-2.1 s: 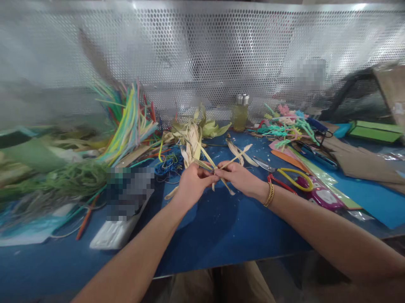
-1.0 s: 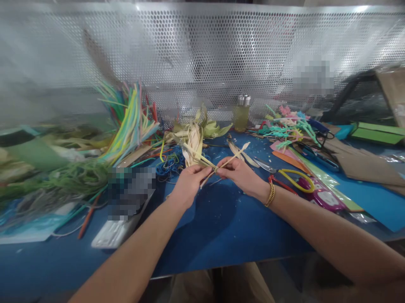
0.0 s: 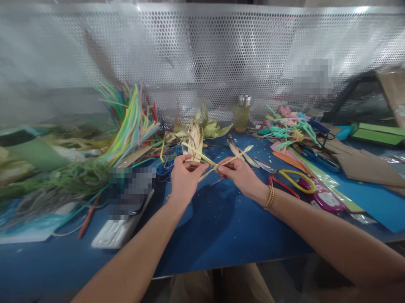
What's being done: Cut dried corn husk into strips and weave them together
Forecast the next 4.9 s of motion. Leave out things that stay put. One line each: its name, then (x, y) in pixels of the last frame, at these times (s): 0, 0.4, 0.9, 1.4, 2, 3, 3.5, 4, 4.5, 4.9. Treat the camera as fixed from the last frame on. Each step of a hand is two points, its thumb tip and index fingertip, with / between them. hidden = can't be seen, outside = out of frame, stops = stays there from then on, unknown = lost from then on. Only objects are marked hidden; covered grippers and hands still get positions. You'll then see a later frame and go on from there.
woven corn husk strips: (215, 167) (216, 167) (216, 168) (216, 165) (210, 168) (222, 179) (217, 171) (216, 172) (210, 165) (209, 163)
left hand: (208, 164)/(193, 156) (216, 170)/(215, 168) (219, 172)/(217, 173) (218, 167)/(218, 165) (212, 165)/(213, 165) (229, 179)/(226, 184) (219, 167)/(219, 172) (223, 173)/(220, 175) (208, 165)/(208, 163) (216, 170)/(216, 165)
right hand: (217, 168)/(218, 169) (217, 168)/(218, 168) (216, 170)/(220, 170) (216, 167)/(218, 169) (222, 167)/(232, 178) (220, 162)/(221, 167) (224, 173)/(227, 176) (223, 171)/(227, 175) (217, 176)/(209, 173) (213, 182)/(210, 186)

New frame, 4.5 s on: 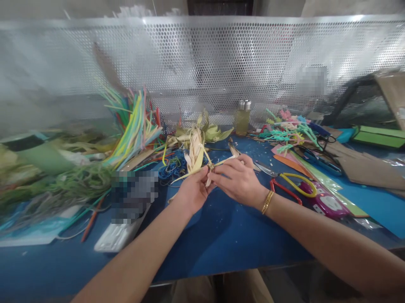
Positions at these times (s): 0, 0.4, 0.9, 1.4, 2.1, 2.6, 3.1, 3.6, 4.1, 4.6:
woven corn husk strips: (211, 168) (210, 166) (207, 169) (208, 169) (219, 178) (220, 179) (219, 176) (218, 172) (223, 179) (219, 174)
left hand: (209, 169)/(209, 167) (216, 173)/(216, 169) (213, 172)/(210, 166) (214, 173)/(211, 168) (224, 179)/(224, 180) (224, 179)/(223, 181) (219, 174)/(220, 177) (220, 176)/(221, 176) (232, 184)/(229, 191) (221, 173)/(222, 177)
right hand: (218, 180)/(210, 177) (214, 186)/(211, 189) (210, 193)/(209, 198) (207, 197)/(208, 203) (218, 173)/(220, 176) (221, 167)/(226, 173) (225, 162)/(224, 168) (222, 168)/(219, 167) (218, 169)/(222, 175) (224, 161)/(221, 158)

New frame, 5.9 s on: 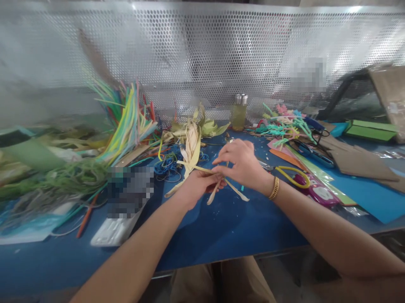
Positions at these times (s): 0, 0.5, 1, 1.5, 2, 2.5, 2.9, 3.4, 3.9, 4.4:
woven corn husk strips: (219, 175) (224, 182) (204, 160) (201, 163) (201, 160) (217, 168) (218, 170) (223, 177) (215, 168) (210, 165)
left hand: (224, 176)/(225, 179) (231, 185)/(230, 187) (208, 164)/(208, 158) (207, 164)/(205, 159) (210, 165)/(208, 160) (223, 174)/(222, 175) (225, 174)/(223, 174) (227, 179)/(223, 182) (210, 163)/(215, 169) (212, 165)/(211, 165)
right hand: (213, 167)/(216, 165) (214, 165)/(217, 169) (210, 179)/(203, 179) (206, 187)/(197, 187) (209, 172)/(204, 160) (216, 161)/(216, 166) (217, 162)/(217, 158) (218, 158)/(220, 162) (226, 157)/(214, 155) (218, 171)/(211, 167)

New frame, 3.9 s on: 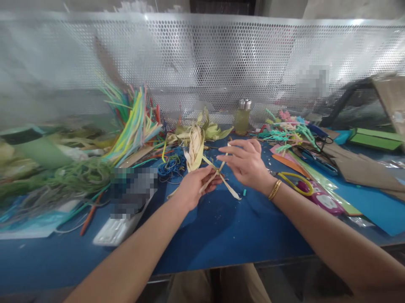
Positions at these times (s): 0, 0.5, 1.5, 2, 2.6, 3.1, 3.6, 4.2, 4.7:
woven corn husk strips: (218, 172) (214, 168) (217, 167) (214, 167) (216, 167) (217, 164) (206, 161) (209, 163) (210, 166)
left hand: (214, 167)/(218, 172) (215, 168)/(214, 168) (220, 170)/(217, 170) (217, 169)/(214, 163) (218, 172)/(215, 158) (223, 169)/(217, 162) (207, 162)/(200, 160) (212, 166)/(204, 164) (213, 166)/(206, 163)
right hand: (229, 161)/(218, 158) (221, 175)/(215, 170) (221, 165)/(224, 170) (216, 169)/(221, 174) (216, 168)/(221, 173) (220, 165)/(223, 168) (221, 168)/(216, 164) (219, 171)/(211, 170) (216, 170)/(213, 170)

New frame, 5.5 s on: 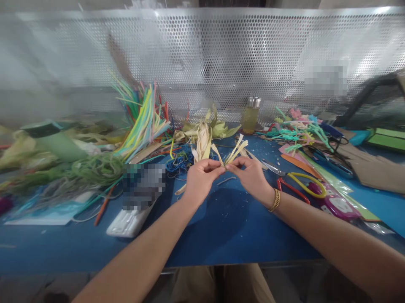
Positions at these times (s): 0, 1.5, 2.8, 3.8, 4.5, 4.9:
left hand: (228, 169)/(222, 167) (228, 176)/(231, 164) (223, 163)/(220, 168) (227, 166)/(226, 168) (226, 166)/(224, 168) (223, 166)/(219, 167)
right hand: (226, 166)/(229, 170) (228, 170)/(225, 171) (231, 168)/(223, 162) (223, 169)/(227, 171) (225, 167)/(224, 169) (233, 162)/(232, 154)

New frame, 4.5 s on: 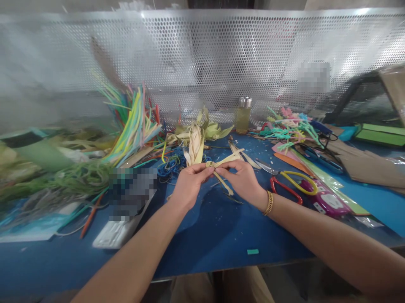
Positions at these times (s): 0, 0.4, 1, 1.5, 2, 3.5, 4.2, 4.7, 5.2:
right hand: (217, 170)/(216, 172) (224, 164)/(223, 156) (218, 167)/(218, 165) (219, 174)/(215, 177) (222, 163)/(224, 170) (217, 171)/(216, 169) stops

